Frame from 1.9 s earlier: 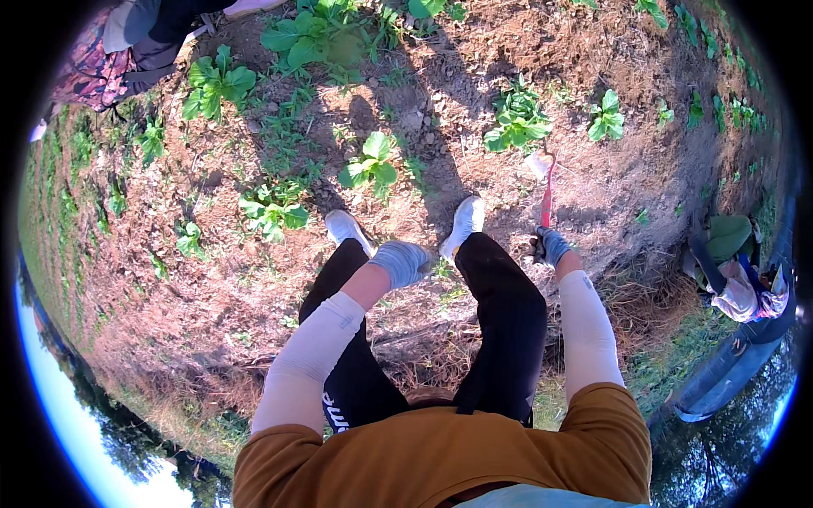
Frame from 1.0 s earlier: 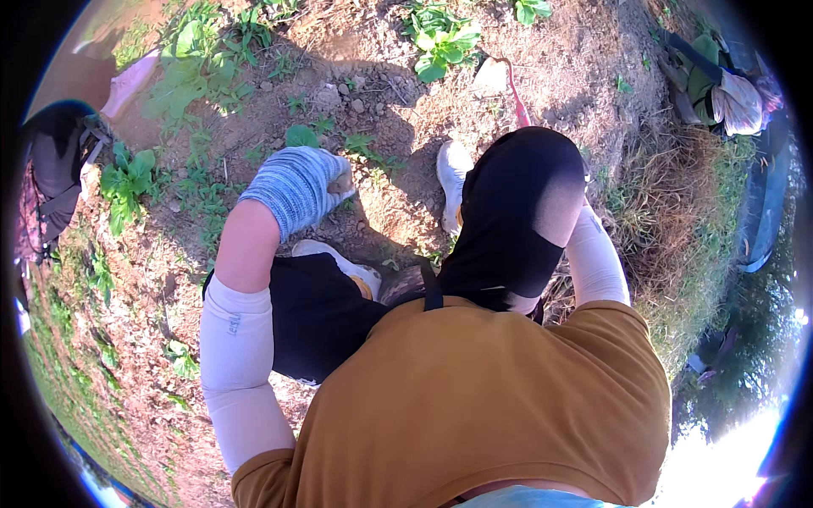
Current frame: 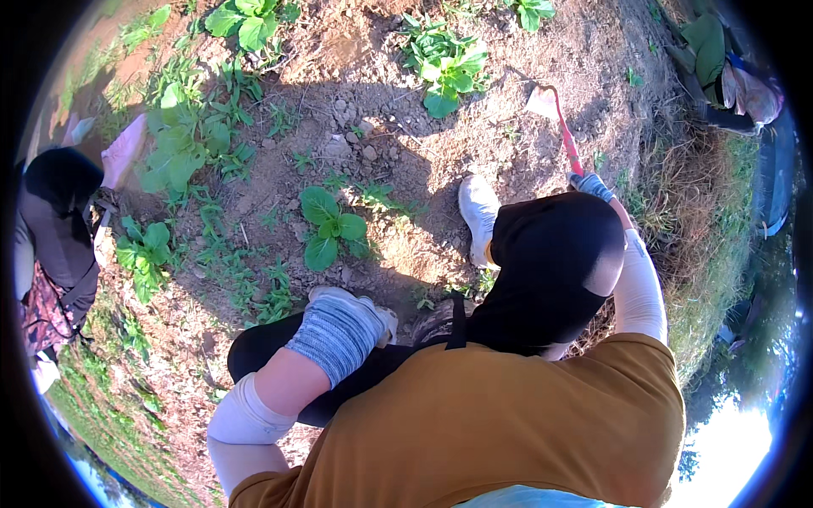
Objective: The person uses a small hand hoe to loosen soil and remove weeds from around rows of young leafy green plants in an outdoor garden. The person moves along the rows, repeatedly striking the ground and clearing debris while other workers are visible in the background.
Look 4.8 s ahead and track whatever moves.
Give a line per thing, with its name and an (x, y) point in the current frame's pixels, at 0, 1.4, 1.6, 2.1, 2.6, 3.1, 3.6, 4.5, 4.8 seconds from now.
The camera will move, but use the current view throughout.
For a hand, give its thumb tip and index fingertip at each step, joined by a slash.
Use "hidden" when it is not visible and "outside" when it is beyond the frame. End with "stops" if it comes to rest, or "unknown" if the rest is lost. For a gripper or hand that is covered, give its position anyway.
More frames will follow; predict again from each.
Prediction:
small red-handled hand hoe: (565, 133) outside (501, 10) (530, 77) (482, 5) (546, 114) (496, 55) (486, 47) (459, 13)
left hand: (374, 335)/(364, 325) (348, 303)/(342, 295) (355, 311)/(348, 306) (360, 317)/(352, 310) (348, 317)/(340, 311) (354, 330)/(349, 315) (354, 323)/(349, 312) (350, 323)/(346, 307) (352, 318)/(350, 302)
right hand: (565, 174)/(569, 185) outside (512, 39)/(514, 38) (538, 118)/(536, 116) (492, 36)/(492, 38) (549, 154)/(549, 149) (508, 98)/(513, 91) (499, 88)/(506, 80) (481, 53)/(485, 44)

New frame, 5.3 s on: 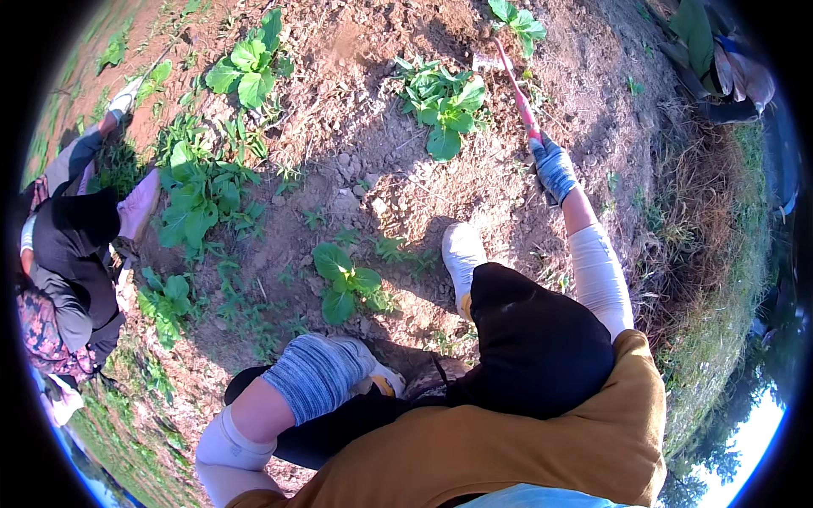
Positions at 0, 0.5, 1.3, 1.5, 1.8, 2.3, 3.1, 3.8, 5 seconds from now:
small red-handled hand hoe: (518, 94) (516, 166) (519, 109) (538, 167) (512, 75) (418, 129) (380, 163) (388, 162) (417, 109)
left hand: (372, 384)/(370, 367) (359, 384)/(354, 370) (353, 389)/(351, 378) (344, 382)/(344, 372) (387, 378)/(389, 370) (326, 346)/(329, 340) (327, 339)/(329, 328) (322, 329)/(322, 318) (329, 337)/(338, 323)
right hand: (531, 142)/(531, 136) (529, 217)/(531, 210) (531, 152)/(531, 149) (541, 205)/(539, 207) (531, 108)/(531, 125) (422, 157)/(423, 166) (403, 210)/(413, 212) (399, 213)/(413, 212) (426, 148)/(429, 160)

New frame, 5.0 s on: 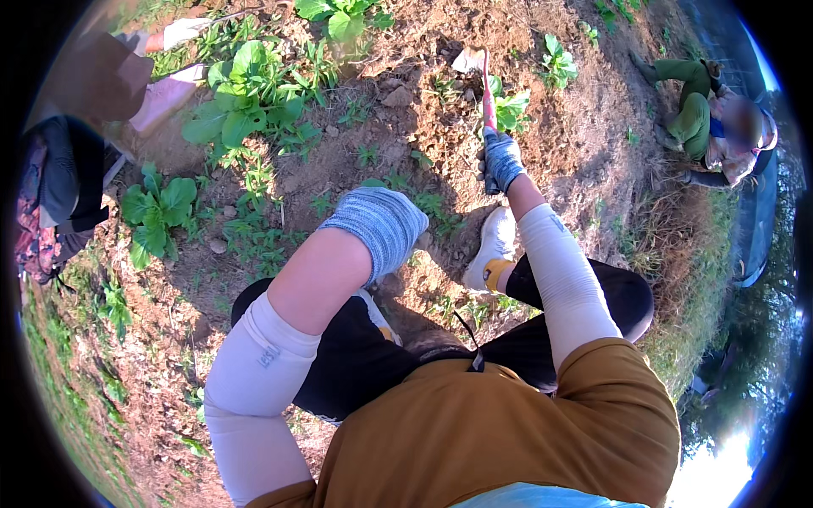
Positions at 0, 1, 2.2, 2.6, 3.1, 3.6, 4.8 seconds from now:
small red-handled hand hoe: (488, 94) (430, 61) (361, 108) (301, 75) (350, 99) (298, 85) (329, 114)
left hand: (400, 249)/(405, 240) (388, 246)/(394, 235) (425, 231)/(426, 211) (438, 207)/(440, 195) (443, 220)/(449, 195) (467, 195)/(471, 191) (446, 199)/(451, 190)
right hand: (486, 125)/(482, 137) (421, 98)/(423, 107) (380, 157)/(385, 152) (330, 106)/(341, 103) (374, 139)/(382, 129) (324, 110)/(333, 103) (340, 155)/(346, 148)

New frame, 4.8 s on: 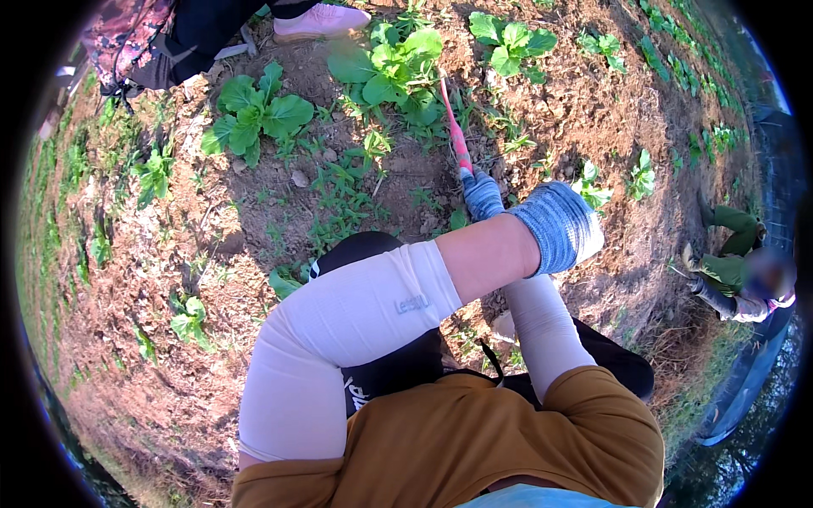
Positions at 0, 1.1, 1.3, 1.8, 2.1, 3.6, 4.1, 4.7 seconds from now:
small red-handled hand hoe: (453, 127) (436, 158) (449, 181) (374, 175) (336, 128) (422, 178) (352, 156) (376, 165)
left hand: (558, 239)/(560, 235) (555, 246)/(557, 243) (551, 254)/(554, 248) (570, 254)/(571, 252) (565, 248)/(567, 245) (552, 264)/(558, 259) (565, 259)/(567, 253) (568, 266)/(565, 266)
right hand: (448, 166)/(452, 163) (442, 199)/(450, 196) (451, 248)/(448, 236) (421, 221)/(424, 204) (365, 167)/(372, 161) (455, 223)/(462, 211) (374, 202)/(388, 201) (405, 214)/(415, 211)

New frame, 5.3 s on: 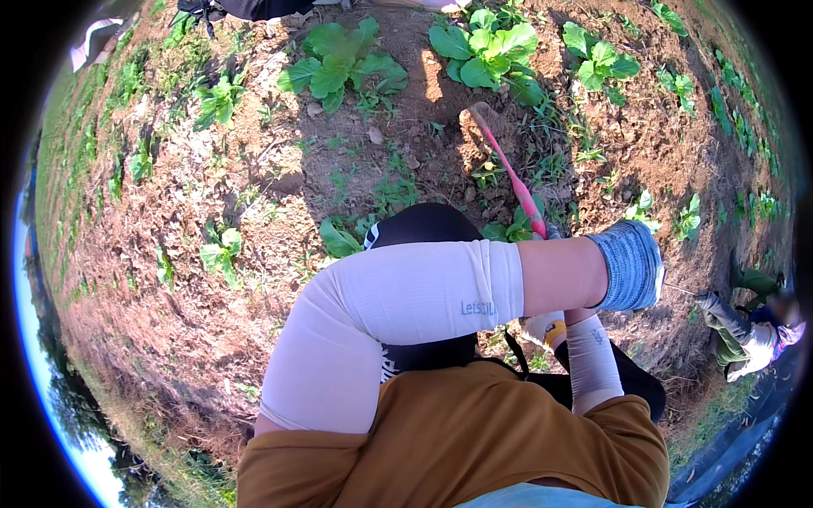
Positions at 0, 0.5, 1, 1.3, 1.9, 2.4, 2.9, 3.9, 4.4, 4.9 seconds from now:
small red-handled hand hoe: (513, 175) (416, 79) (415, 187) (364, 154) (502, 156) (444, 163) (486, 199) (554, 191) (578, 195) (575, 262)
left hand: (621, 282)/(621, 281) (632, 280)/(629, 280) (617, 284)/(619, 282) (628, 288)/(628, 284) (632, 311)/(634, 303) (634, 285)/(632, 283) (628, 150)/(626, 126) (596, 120)/(588, 98) (617, 144)/(611, 115) (635, 165)/(626, 142)
right hand: (536, 234)/(538, 232) (420, 129)/(438, 119) (449, 233)/(458, 214) (408, 187)/(417, 171) (527, 190)/(538, 187) (478, 216)/(480, 215) (500, 247)/(511, 247) (548, 245)/(551, 248) (562, 241)/(565, 247) (580, 306)/(588, 306)

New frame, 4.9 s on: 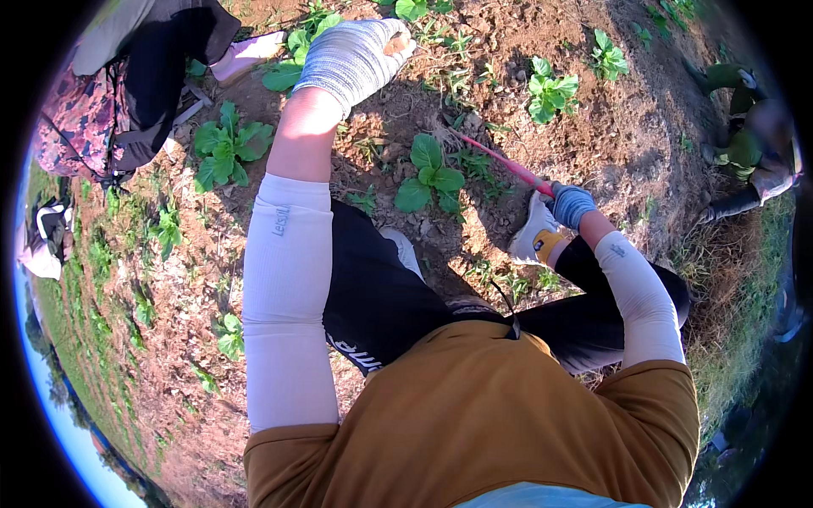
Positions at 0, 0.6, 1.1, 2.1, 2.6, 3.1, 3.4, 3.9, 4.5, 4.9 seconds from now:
small red-handled hand hoe: (508, 164) (472, 90) (508, 103) (497, 148) (494, 189) (532, 173) (510, 242) (493, 149) (488, 193) (506, 203)
left hand: (412, 43)/(397, 35) (425, 47)/(411, 38) (408, 62)/(393, 51) (420, 64)/(406, 56) (412, 70)/(397, 61) (417, 70)/(401, 64) (414, 71)/(398, 62) (404, 69)/(389, 58) (406, 76)/(390, 67) (398, 73)/(383, 62)
right hand: (541, 199)/(553, 194) (496, 136)/(502, 151) (517, 139)/(519, 156) (501, 187)/(506, 200) (501, 232)/(515, 234) (535, 229)/(539, 240) (531, 285)/(547, 286) (499, 200)/(512, 211) (503, 234)/(517, 237) (523, 249)/(540, 254)

